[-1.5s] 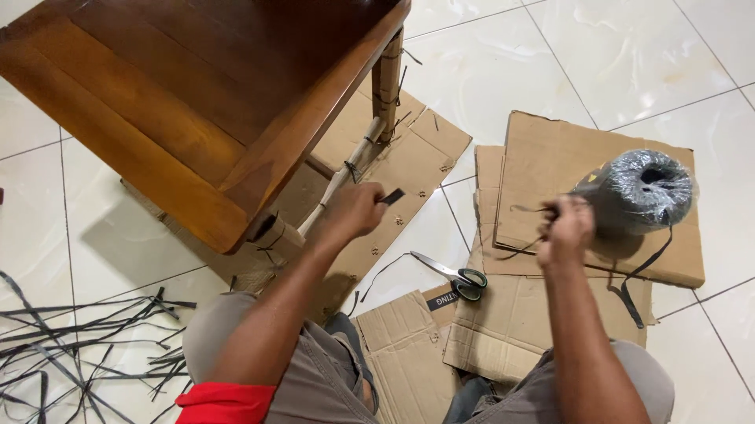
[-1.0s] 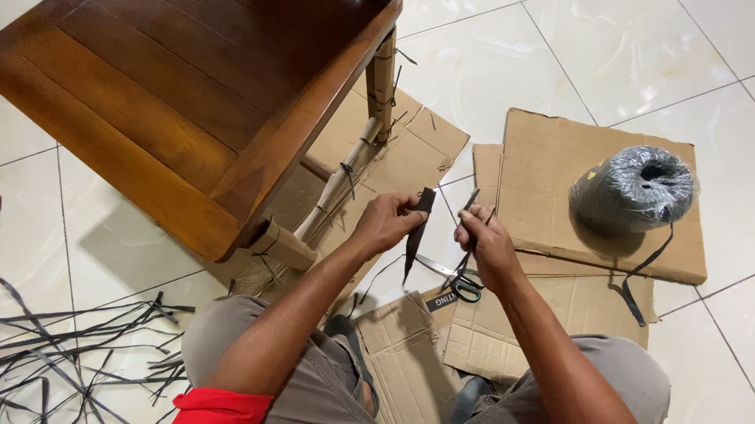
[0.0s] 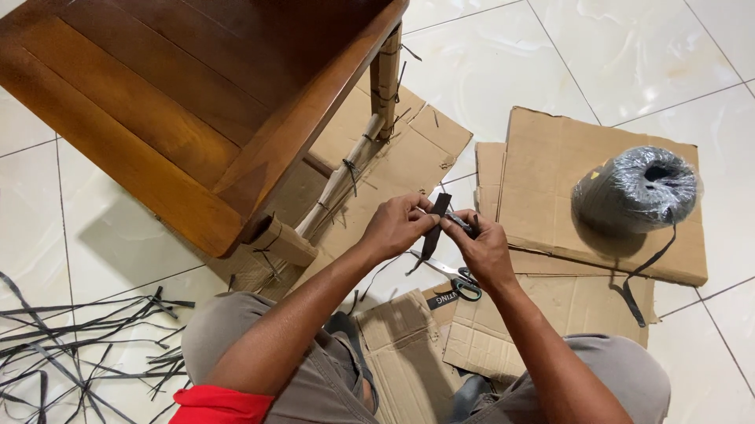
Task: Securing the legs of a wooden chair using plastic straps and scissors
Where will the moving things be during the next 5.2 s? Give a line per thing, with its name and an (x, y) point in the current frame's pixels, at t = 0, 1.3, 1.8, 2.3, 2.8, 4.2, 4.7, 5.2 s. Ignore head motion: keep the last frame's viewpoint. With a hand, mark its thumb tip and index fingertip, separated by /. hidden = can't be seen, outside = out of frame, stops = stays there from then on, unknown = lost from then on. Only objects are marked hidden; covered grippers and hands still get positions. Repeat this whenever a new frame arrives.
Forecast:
bunch of thin black plastic strips: (468, 228) (499, 224) (561, 221) (583, 222) (483, 226) (468, 229) (465, 228) (525, 224)
wide black plastic strap: (434, 227) (431, 213) (393, 277) (299, 279) (423, 225) (435, 232) (439, 215) (420, 193)
left hand: (434, 223)/(433, 219) (438, 211)/(440, 209) (376, 288)/(374, 288) (370, 254)/(363, 253) (422, 217)/(423, 216) (431, 224)/(431, 223) (433, 226)/(430, 225) (421, 192)/(420, 193)
right hand: (439, 223)/(441, 222) (488, 207)/(487, 217) (568, 201)/(581, 201) (622, 199)/(631, 195) (473, 205)/(473, 212) (438, 226)/(440, 223) (440, 227)/(442, 226) (531, 191)/(529, 203)

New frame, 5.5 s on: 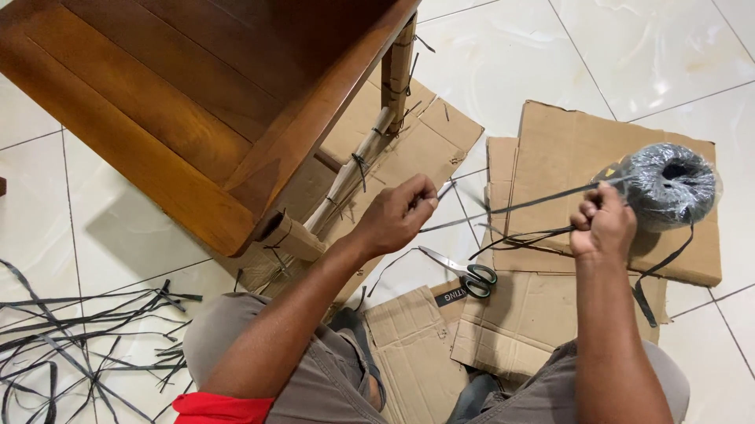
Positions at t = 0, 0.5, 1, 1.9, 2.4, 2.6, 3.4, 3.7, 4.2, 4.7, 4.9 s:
bunch of thin black plastic strips: (573, 224) (591, 224) (598, 221) (479, 227) (476, 227) (474, 236) (430, 213) (410, 199) (446, 209) (411, 198) (419, 196)
wide black plastic strap: (427, 203) (392, 212) (380, 213) (444, 214) hidden hidden hidden hidden hidden hidden hidden
left hand: (432, 202)/(429, 209) (386, 211)/(385, 211) (362, 211)/(367, 210) (448, 213)/(446, 214) (478, 256)/(460, 206) (481, 263)/(471, 239) (436, 213)/(432, 234) (418, 192)/(426, 215) (445, 208)/(451, 230) (414, 190)/(427, 208) (422, 191)/(434, 209)
right hand: (606, 185)/(607, 188) (649, 190)/(640, 195) (657, 189)/(651, 186) (477, 203)/(457, 209) (485, 200)/(474, 215) (500, 196)/(486, 211) (602, 185)/(593, 190) (630, 189)/(624, 176) (464, 206)/(456, 203) (574, 183)/(568, 207) (474, 203)/(470, 197)

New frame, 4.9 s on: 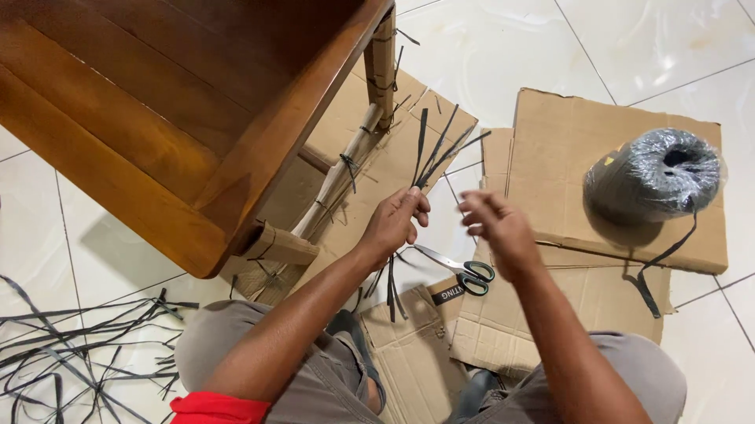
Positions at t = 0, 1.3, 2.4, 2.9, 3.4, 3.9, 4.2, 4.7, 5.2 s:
bunch of thin black plastic strips: (412, 196) (450, 208) (437, 252) (390, 307) (326, 342) outside outside (134, 398) (176, 382)
left hand: (414, 190)/(427, 208) (450, 225)/(452, 246) (434, 265)/(451, 261) (399, 295)/(416, 299) (346, 312)/(364, 313) (249, 371)/(265, 384) (204, 382)/(228, 393) (162, 380)/(178, 389) (193, 379)/(205, 387)
right hand: (468, 201)/(464, 194) (448, 205)/(438, 209) (454, 272)/(435, 261) (411, 283)/(403, 270) (364, 303)/(368, 276) (265, 355)/(270, 331) (227, 360)/(246, 350) (236, 325)/(250, 324) (335, 280)/(343, 282)

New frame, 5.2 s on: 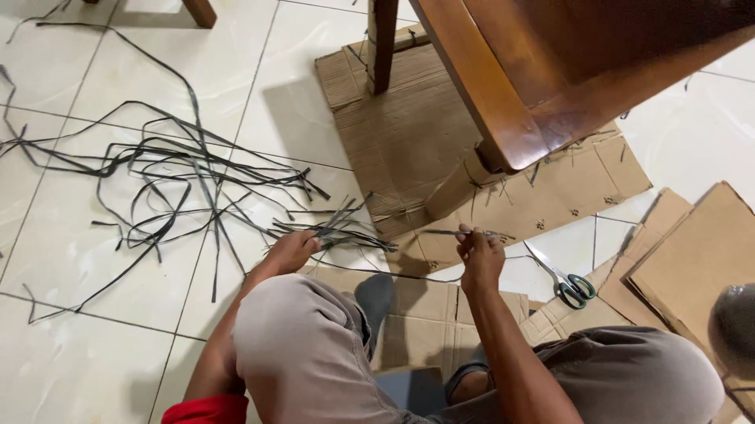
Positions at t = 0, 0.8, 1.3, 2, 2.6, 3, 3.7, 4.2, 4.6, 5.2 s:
bunch of thin black plastic strips: (316, 233) (376, 236) stops
single thin black plastic strip: (465, 233) (528, 273) (547, 288) (479, 236) (412, 248) (442, 247) (493, 239) (498, 225) (501, 196) (495, 208)
left hand: (316, 241)/(317, 253) (393, 200)/(377, 190) (484, 235)/(472, 230) (392, 239)/(379, 235) (400, 242)/(397, 236) (415, 215)/(411, 209) (462, 174)/(481, 178) (489, 194)/(460, 180) (506, 190)/(471, 174) (482, 169)/(492, 155)
right hand: (475, 228)/(480, 234) (529, 268)/(527, 269) (550, 286)/(546, 288) (484, 235)/(484, 226) (416, 243)/(414, 238) (444, 243)/(443, 244) (493, 238)/(497, 245) (498, 222)/(502, 233) (499, 192)/(498, 193) (475, 199)/(483, 192)

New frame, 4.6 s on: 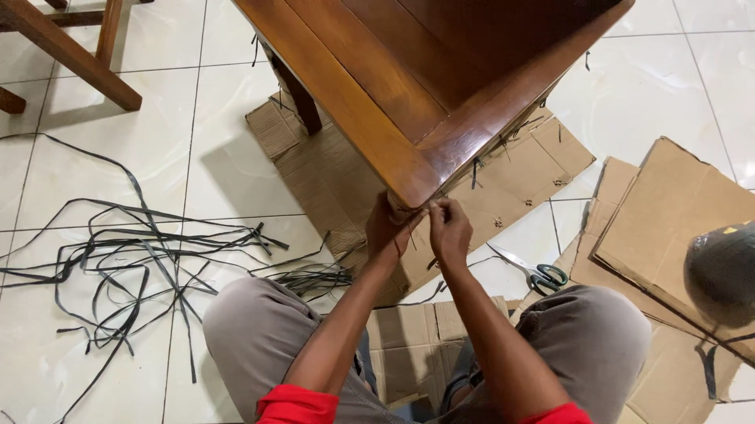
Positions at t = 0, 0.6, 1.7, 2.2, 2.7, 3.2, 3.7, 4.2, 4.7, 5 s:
single thin black plastic strip: (436, 210) (429, 225) (420, 218) (417, 212) (413, 216) (413, 226) (410, 231) (410, 232) (410, 236) (409, 238)
left hand: (434, 206)/(401, 196) (402, 194)/(415, 174) (388, 192)/(392, 200) (380, 195)/(374, 202) (387, 220)/(387, 219) (403, 227)/(400, 233) (405, 227)/(404, 230) (408, 228)/(403, 230) (406, 235)/(403, 232) (406, 236)/(403, 233)
right hand: (432, 206)/(433, 206) (410, 219)/(417, 209) (404, 221)/(413, 210) (403, 221)/(414, 210) (414, 225)/(421, 200) (430, 226)/(424, 221) (403, 244)/(403, 250) (421, 243)/(416, 239) (412, 241)/(410, 251) (414, 246)/(412, 260)

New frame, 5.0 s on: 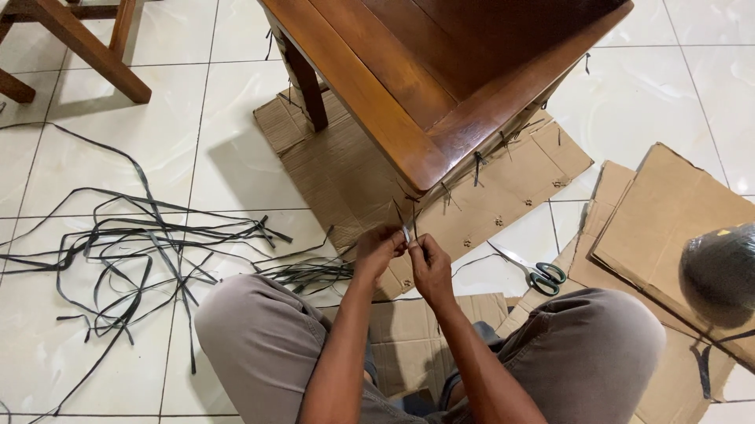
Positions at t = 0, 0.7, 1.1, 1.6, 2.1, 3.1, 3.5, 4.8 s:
right hand: (413, 243)/(411, 257) (415, 256)/(414, 268) (408, 238)/(414, 228) (413, 245)/(407, 229) (411, 237)/(411, 236) (412, 226)/(413, 233) (408, 224)/(409, 228) (415, 228)/(415, 231)

